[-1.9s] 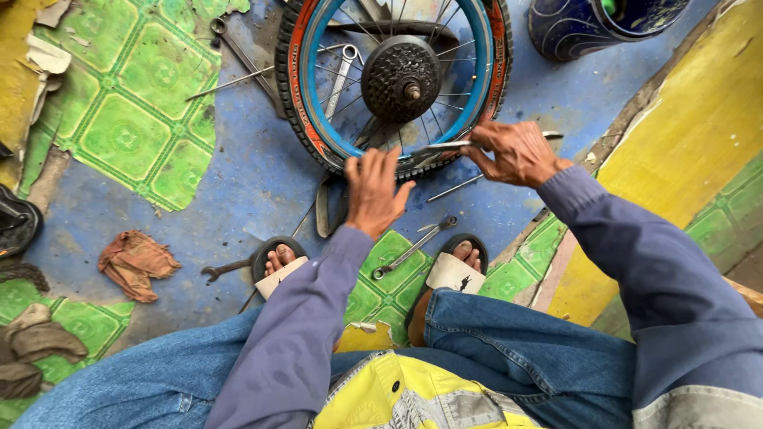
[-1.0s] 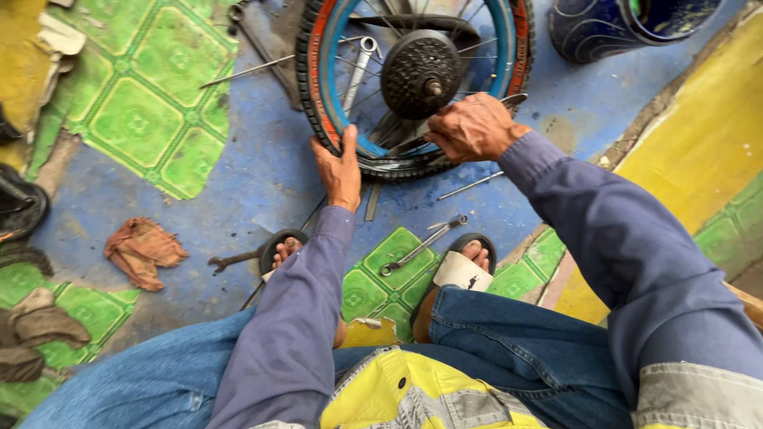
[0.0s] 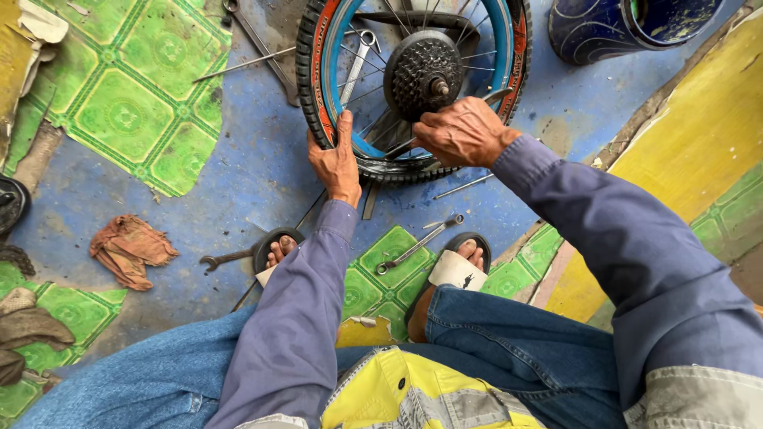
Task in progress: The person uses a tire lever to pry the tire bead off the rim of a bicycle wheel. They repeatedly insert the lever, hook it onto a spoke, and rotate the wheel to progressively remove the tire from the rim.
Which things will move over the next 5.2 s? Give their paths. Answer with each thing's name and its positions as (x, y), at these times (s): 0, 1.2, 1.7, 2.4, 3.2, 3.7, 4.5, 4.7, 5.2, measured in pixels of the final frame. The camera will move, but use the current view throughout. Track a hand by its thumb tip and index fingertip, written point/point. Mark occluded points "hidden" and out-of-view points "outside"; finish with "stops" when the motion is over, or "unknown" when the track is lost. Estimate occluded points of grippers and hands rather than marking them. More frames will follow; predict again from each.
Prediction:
bicycle wheel with blue rim and knobby tire: (416, 68) (414, 70) (419, 67) (423, 69) (435, 97) (435, 107) (456, 173) stops
flat metal tire lever: (448, 123) (428, 152) (416, 122) (403, 127) (379, 212) (389, 206) (397, 219) (368, 214) (329, 230)
left hand: (345, 114)/(335, 115) (326, 77)/(320, 85) (330, 82)/(324, 92) (334, 90)/(331, 93) (328, 120)/(335, 119) (342, 101)/(338, 103) (416, 113)/(401, 106) (411, 116)/(398, 112) (406, 123)/(399, 123)
right hand: (415, 143)/(436, 136) (405, 159)/(415, 150) (404, 137)/(427, 130) (381, 127)/(389, 122) (377, 213)/(375, 222) (388, 206)/(378, 199) (399, 220)/(382, 222) (366, 224)/(357, 223) (326, 225)/(315, 232)

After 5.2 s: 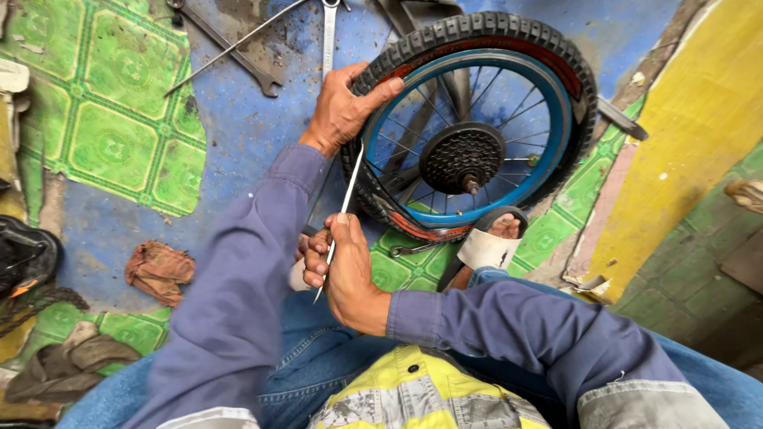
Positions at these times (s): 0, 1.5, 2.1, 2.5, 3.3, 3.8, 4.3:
bicycle wheel with blue rim and knobby tire: (465, 136) (465, 138) (451, 138) (450, 135) (452, 137) (444, 140) (446, 140)
flat metal tire lever: (341, 218) (500, 213) (468, 218) (468, 214) (457, 214) (444, 211) (430, 213)
left hand: (398, 86)/(393, 87) (411, 171)/(410, 139) (374, 227)/(392, 211) (384, 225)/(389, 213) (365, 205)/(370, 194) (369, 215)/(362, 207) (366, 215)/(363, 211)
right hand: (337, 215)/(328, 223) (498, 226)/(502, 225) (467, 226)/(480, 220) (467, 224)/(481, 218) (460, 224)/(469, 217) (447, 221)/(453, 214) (430, 222)/(441, 220)

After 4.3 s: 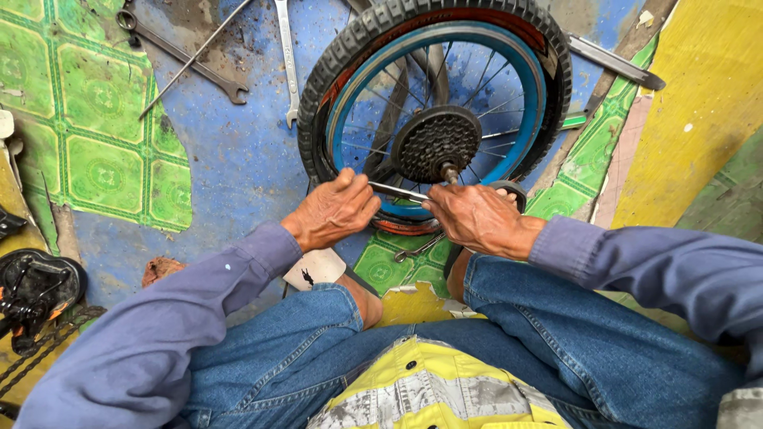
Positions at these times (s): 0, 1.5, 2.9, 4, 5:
bicycle wheel with blue rim and knobby tire: (435, 119) (434, 120) (437, 111) (445, 122) (457, 115)
flat metal tire lever: (427, 199) (414, 200) (401, 199) (358, 230) (315, 244)
left hand: (361, 208)/(358, 204) (356, 196)/(383, 190) (334, 124)/(316, 114) (338, 113)/(335, 137) (352, 107)/(353, 131)
right hand: (427, 208)/(439, 204) (407, 211)/(423, 205) (397, 195)/(409, 206) (360, 234)/(357, 266) (290, 241)/(283, 255)

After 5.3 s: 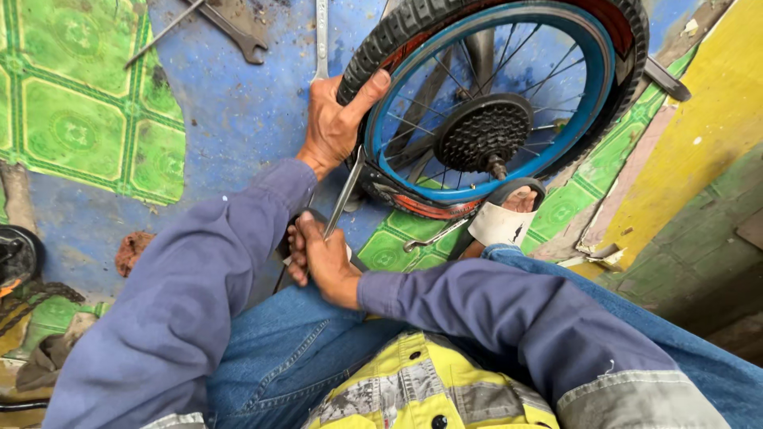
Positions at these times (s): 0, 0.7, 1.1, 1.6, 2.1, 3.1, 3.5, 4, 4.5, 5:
bicycle wheel with blue rim and knobby tire: (489, 105) (483, 97) (483, 97) (484, 99) (466, 92) (458, 98) (455, 100) (455, 98) (469, 103) (458, 99)
flat metal tire lever: (331, 223) (383, 167) (411, 83) (483, 154) (480, 186) (464, 187) (449, 189) (451, 188) (443, 181) (434, 181)
left hand: (382, 78)/(375, 107) (380, 74)/(367, 99) (370, 65)/(362, 102) (371, 135)/(350, 79) (359, 190)/(380, 164) (378, 189)/(380, 178) (379, 196)/(378, 192) (370, 184)/(370, 172) (355, 177)/(377, 148) (351, 188)/(365, 168)
right hand: (307, 216)/(301, 240) (379, 187)/(394, 157) (382, 133)/(386, 143) (508, 178)/(489, 165) (485, 199)/(499, 196) (467, 192)/(484, 194) (450, 191)/(470, 188) (451, 194)/(475, 195) (444, 189)/(462, 189) (431, 186)/(452, 188)

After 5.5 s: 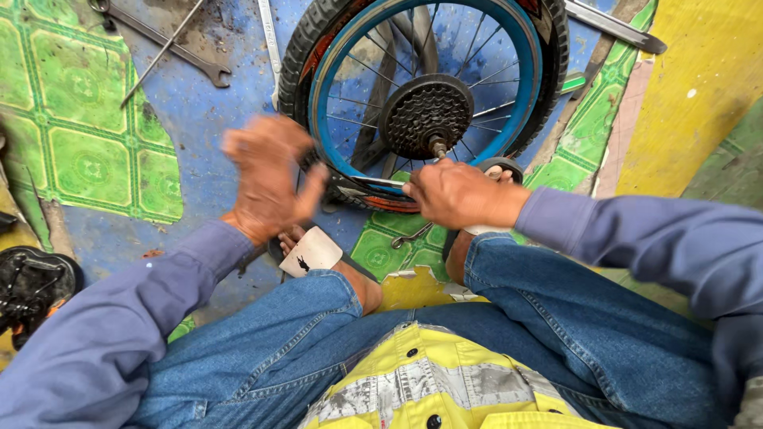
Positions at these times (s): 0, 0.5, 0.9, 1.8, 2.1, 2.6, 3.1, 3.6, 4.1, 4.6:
bicycle wheel with blue rim and knobby tire: (423, 93) (434, 89) (440, 87) (441, 91) (443, 88) (441, 85) (447, 89) (449, 92) (445, 88) (444, 82)
flat metal tire lever: (411, 188) (406, 183) (410, 186) (418, 197) (410, 161) (409, 198) (399, 215) (399, 215) (402, 145) (421, 180)
left hand: (329, 170)/(306, 134) (315, 91)/(318, 115) (327, 91)/(328, 116) (324, 92)/(339, 109) (331, 88)/(344, 104) (332, 85)/(345, 97) (330, 90)/(345, 94) (330, 92)/(343, 105) (333, 84)/(350, 91) (343, 85)/(359, 89)
right hand: (401, 189)/(413, 184) (418, 204)/(415, 185) (406, 195)/(428, 194) (409, 196)/(414, 198) (414, 169)/(419, 165) (407, 200)/(409, 208) (400, 221)/(397, 218) (396, 218)/(387, 209) (412, 153)/(416, 142) (416, 186)/(415, 196)

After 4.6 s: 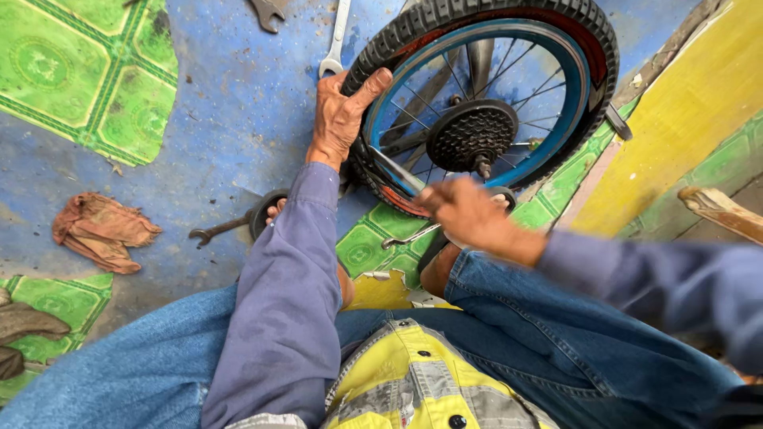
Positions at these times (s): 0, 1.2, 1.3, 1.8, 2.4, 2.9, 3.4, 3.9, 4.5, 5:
bicycle wheel with blue rim and knobby tire: (477, 107) (477, 113) (477, 113) (477, 112) (482, 112) (475, 108) (461, 103) (453, 103) (442, 106) (445, 106)
flat metal tire lever: (423, 189) (378, 207) (368, 210) (353, 211) (337, 197) (415, 198) (473, 190) (471, 186) (462, 190) (464, 185)
left hand: (386, 77)/(388, 85) (370, 74)/(375, 79) (371, 74)/(376, 80) (374, 73)/(377, 84) (382, 74)/(376, 89) (376, 63)/(345, 60) (388, 205)/(390, 178) (381, 201)/(391, 176) (382, 199)/(382, 188) (374, 198)/(380, 179)
right hand: (419, 194)/(411, 203) (380, 213)/(370, 237) (374, 215)/(364, 239) (354, 225)/(341, 243) (326, 221)/(319, 215) (421, 216)/(431, 208) (476, 204)/(491, 199) (474, 195)/(487, 199) (465, 199)/(476, 193) (465, 192)/(476, 188)

